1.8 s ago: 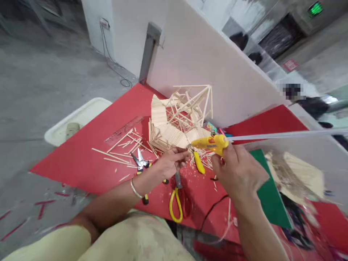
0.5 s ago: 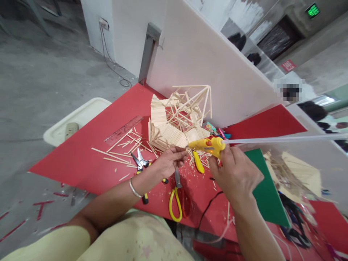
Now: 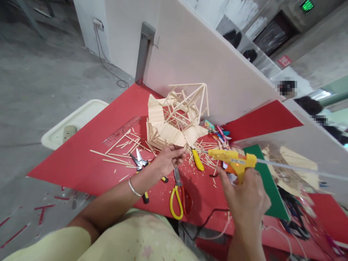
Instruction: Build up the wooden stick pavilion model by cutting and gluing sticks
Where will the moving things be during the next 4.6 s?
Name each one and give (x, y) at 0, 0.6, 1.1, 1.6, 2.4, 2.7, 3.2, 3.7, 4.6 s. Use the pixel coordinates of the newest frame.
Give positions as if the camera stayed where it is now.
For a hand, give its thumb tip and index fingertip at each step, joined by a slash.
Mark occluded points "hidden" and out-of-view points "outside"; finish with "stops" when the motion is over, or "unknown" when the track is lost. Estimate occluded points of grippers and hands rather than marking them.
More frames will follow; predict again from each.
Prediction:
yellow hot glue gun: (235, 159) (209, 194) stops
right hand: (219, 170)/(236, 179) (209, 199)/(211, 198) (191, 151)/(187, 150) (190, 147)/(186, 148) (188, 154)/(188, 145) stops

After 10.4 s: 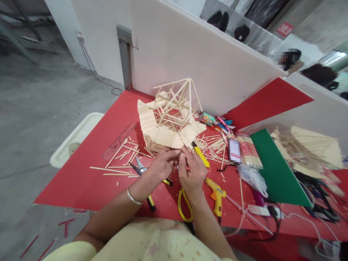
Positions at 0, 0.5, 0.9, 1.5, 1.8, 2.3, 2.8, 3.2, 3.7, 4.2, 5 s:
left hand: (180, 153)/(179, 152) (180, 152)/(177, 153) (181, 153)/(179, 152) (182, 152)/(181, 149) (181, 152)/(181, 149) (182, 152)/(179, 151) (179, 145)/(179, 147) stops
right hand: (183, 157)/(183, 147) (183, 157)/(183, 146) (184, 158)/(184, 147) (183, 158)/(183, 146) (182, 157)/(183, 146) (182, 157)/(183, 146) (187, 153)/(188, 144) (186, 152)/(188, 144) (186, 151)/(188, 144) (187, 151)/(188, 144) (185, 155)/(185, 148)

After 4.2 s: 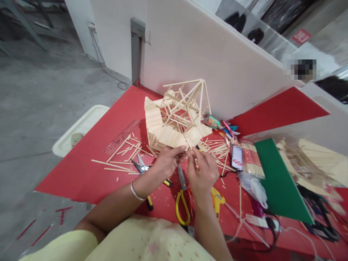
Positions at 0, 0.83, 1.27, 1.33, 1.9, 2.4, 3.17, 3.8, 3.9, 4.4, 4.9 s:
left hand: (186, 147)/(185, 151) (185, 147)/(184, 150) (182, 146)/(182, 150) (180, 147)/(179, 152) (161, 163)/(164, 162) (181, 176)/(178, 176) (183, 172)/(184, 173) (184, 170)/(184, 171) (182, 170)/(183, 171) (185, 171)/(184, 172) (186, 174)/(179, 180)
right hand: (192, 154)/(193, 147) (189, 158)/(190, 151) (189, 164)/(190, 155) (191, 166)/(192, 157) (184, 175)/(182, 174) (168, 187)/(167, 176) (190, 173)/(187, 168) (199, 159)/(198, 159) (198, 160)/(198, 161) (193, 162)/(191, 161) (187, 163)/(185, 162)

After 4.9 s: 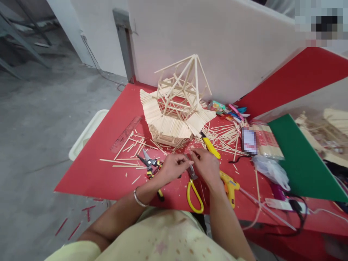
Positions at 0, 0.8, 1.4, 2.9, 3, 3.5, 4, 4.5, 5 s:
left hand: (193, 162)/(186, 170) (194, 163)/(180, 171) (186, 164)/(184, 169) (155, 136)/(159, 142) (157, 137)/(161, 143) (168, 140)/(170, 147) (174, 144)/(175, 152) (190, 158)/(188, 156) (190, 159)/(189, 158)
right hand: (193, 152)/(191, 152) (187, 153)/(185, 153) (193, 151)/(192, 150) (181, 155)/(179, 154) (182, 158)/(180, 157) (178, 164)/(177, 163) (177, 163)/(177, 166) (189, 156)/(187, 157) (200, 192)/(199, 179)

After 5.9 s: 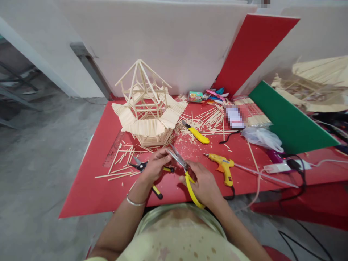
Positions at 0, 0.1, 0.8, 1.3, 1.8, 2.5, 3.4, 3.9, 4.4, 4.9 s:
scissors with yellow and red handles: (186, 170) (186, 170) (187, 172) (186, 171) (194, 152) (196, 148) (185, 167) stops
short wooden stick piece: (169, 154) (169, 154) (173, 153) (169, 151) (177, 157) (178, 156) (172, 149) (168, 150) stops
left hand: (173, 156)/(173, 157) (173, 156)/(173, 157) (174, 154)/(173, 157) (173, 154)/(174, 157) (179, 158)/(178, 160) (178, 157)/(178, 157) (172, 152)/(171, 150) (171, 151)/(171, 154) (172, 154)/(173, 155) (173, 155)/(173, 159)
right hand: (182, 176)/(185, 162) (181, 176)/(184, 162) (183, 174)/(184, 167) (183, 174)/(184, 165) (181, 156)/(185, 148) (184, 152)/(190, 144) (182, 172)/(185, 159) stops

